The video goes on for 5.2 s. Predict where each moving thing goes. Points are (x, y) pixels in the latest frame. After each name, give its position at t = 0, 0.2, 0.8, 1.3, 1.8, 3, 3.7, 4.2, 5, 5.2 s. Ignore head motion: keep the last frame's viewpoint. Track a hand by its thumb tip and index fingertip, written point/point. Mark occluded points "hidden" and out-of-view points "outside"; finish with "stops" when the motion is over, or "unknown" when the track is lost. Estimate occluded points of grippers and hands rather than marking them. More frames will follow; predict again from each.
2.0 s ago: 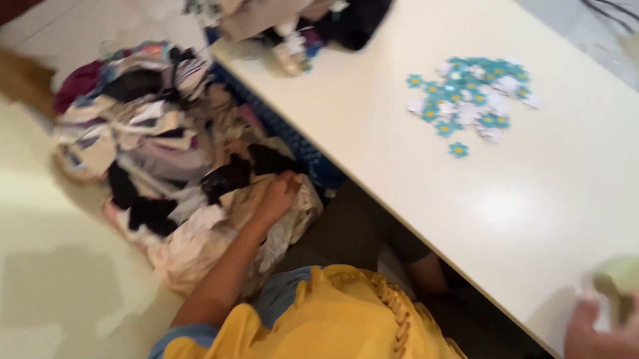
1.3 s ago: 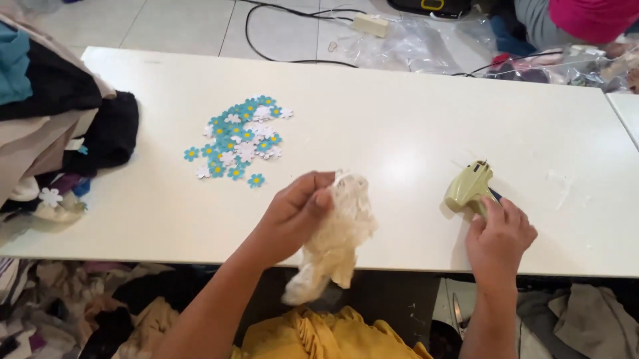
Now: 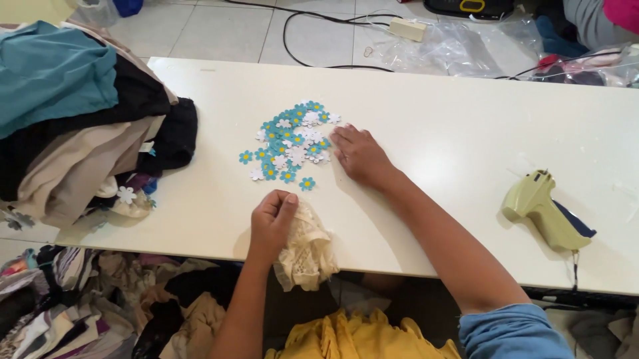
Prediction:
cream lace underwear: (305, 247) (306, 248) (311, 249) (381, 237) (408, 223) (437, 197) (419, 209) (418, 216) (454, 271) (450, 259)
left hand: (293, 196)/(297, 208) (292, 197)/(297, 209) (296, 198)/(298, 208) (339, 181)/(337, 175) (379, 184)/(356, 164) (358, 164)/(364, 169) (358, 225)/(364, 221) (401, 211)/(406, 195) (406, 255)/(391, 261) (394, 215)/(371, 216)
right hand: (336, 152)/(333, 138) (345, 169)/(345, 146) (517, 297)/(517, 291) (405, 248)/(405, 243) (464, 195)/(466, 182) (552, 183)/(543, 152) (503, 230)/(496, 214) (492, 235)/(482, 219) (513, 276)/(514, 274) (528, 227)/(537, 231)

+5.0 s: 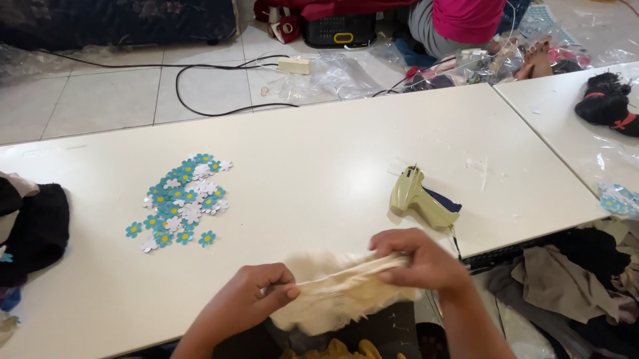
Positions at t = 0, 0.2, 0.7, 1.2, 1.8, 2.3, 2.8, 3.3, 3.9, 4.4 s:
cream lace underwear: (339, 289) (340, 277) (322, 196) (309, 238) (317, 242) (334, 239) (334, 196) (320, 187) (320, 199) (311, 237)
left hand: (297, 288)/(289, 298) (280, 253)/(261, 260) (254, 237)/(261, 242) (266, 293)/(265, 289) (291, 199)/(300, 192) (261, 172)/(271, 158) (253, 171)/(258, 155) (214, 149)/(229, 134) (228, 212)/(229, 210) (262, 286)/(254, 263)
right hand: (382, 278)/(384, 275) (394, 227)/(404, 228) (385, 217)/(393, 222) (381, 267)/(379, 262) (316, 273)/(305, 260) (371, 274)/(369, 266) (410, 173)/(412, 173) (410, 189)/(412, 185) (417, 215)/(424, 208) (304, 287)/(299, 280)

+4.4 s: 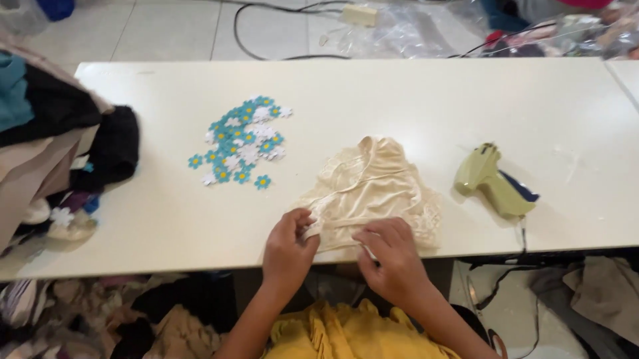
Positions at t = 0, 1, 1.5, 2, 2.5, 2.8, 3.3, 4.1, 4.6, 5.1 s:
cream lace underwear: (371, 197) (386, 194) (384, 195) (385, 196) (385, 195) (385, 193) (385, 194) (383, 194) (381, 201) (381, 203)
left hand: (313, 236)/(308, 213) (316, 237)/(310, 233) (313, 238)/(304, 221) (318, 237)/(309, 222) (312, 234)/(310, 228) stops
right hand: (359, 246)/(354, 237) (319, 230)/(323, 233) (314, 234)/(316, 239) (321, 228)/(324, 229) (323, 233)/(325, 231) (322, 234)/(323, 231) (322, 231)/(322, 230) (354, 237)/(354, 238) (524, 252)/(532, 244) (481, 190)/(503, 170)

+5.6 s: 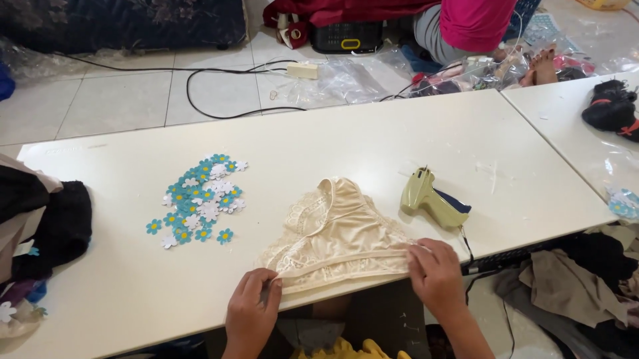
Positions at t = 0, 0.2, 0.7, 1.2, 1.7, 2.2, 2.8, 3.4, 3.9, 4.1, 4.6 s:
cream lace underwear: (339, 237) (346, 239) (346, 240) (346, 240) (347, 241) (349, 243) (351, 239) stops
olive green tagging gun: (432, 199) (432, 199) (432, 199) (432, 199) (432, 199) (435, 192) (343, 298) (347, 297) (349, 292) (349, 290) (349, 287)
right hand: (410, 256)/(410, 245) (431, 258)/(432, 248) (413, 273)/(408, 259) (424, 259)/(423, 250) (454, 228)/(460, 213) (430, 206)/(437, 189) (351, 312)/(324, 291) (354, 307)/(325, 288) (354, 302)/(321, 280) (352, 300)/(318, 275) (352, 296)/(316, 272)

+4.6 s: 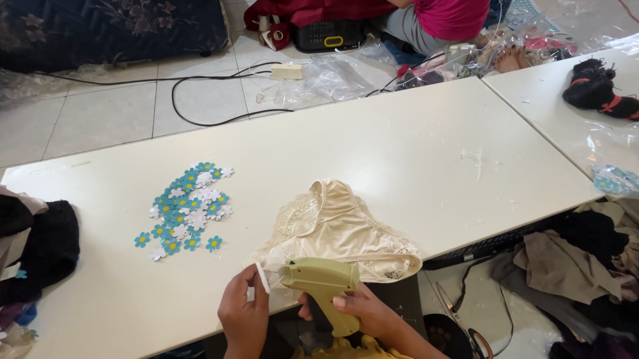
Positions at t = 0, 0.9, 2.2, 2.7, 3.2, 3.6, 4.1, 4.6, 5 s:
cream lace underwear: (334, 234) (337, 234) (339, 226) (345, 218) (346, 218) (342, 218) (330, 218) (340, 218) (343, 216)
olive green tagging gun: (323, 283) (318, 280) (312, 266) (309, 255) (306, 254) (303, 254) (299, 257) stops
left hand: (259, 275)/(257, 269) (270, 279)/(266, 279) (272, 246)/(275, 237) (283, 247)/(289, 235) (295, 256)/(297, 233) (203, 255)/(202, 243) (178, 250)/(171, 237) (206, 244)/(204, 240) (214, 252)/(207, 243)
right hand: (333, 292)/(300, 271) (329, 291)/(295, 272) (306, 287)/(295, 242) (304, 270)/(301, 225) (302, 254)/(303, 230) (318, 246)/(305, 231) (313, 251)/(298, 233) (312, 253)/(301, 235) (325, 256)/(302, 236)

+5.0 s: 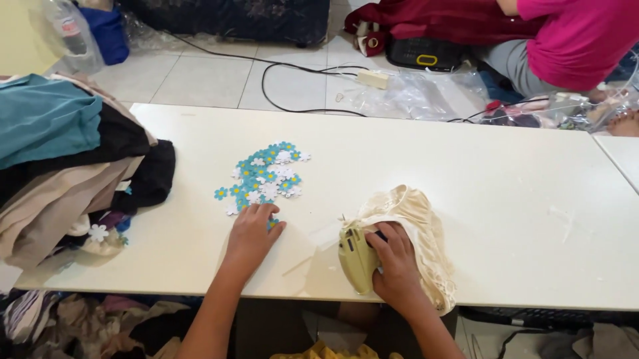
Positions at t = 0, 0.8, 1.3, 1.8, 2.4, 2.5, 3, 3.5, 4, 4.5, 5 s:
blue flower-shaped tag with white back: (273, 223) (268, 208) (321, 203) (318, 208) (323, 207) (324, 207) (319, 211) stops
left hand: (282, 224)/(277, 214) (268, 201)/(272, 204) (312, 197)/(326, 196) (320, 207)/(321, 207) (321, 211)/(322, 204) (321, 210)/(322, 205) (322, 210)/(320, 211) (318, 210)/(318, 210) (318, 208)/(322, 210) (318, 208)/(321, 209) (322, 211)/(321, 208)

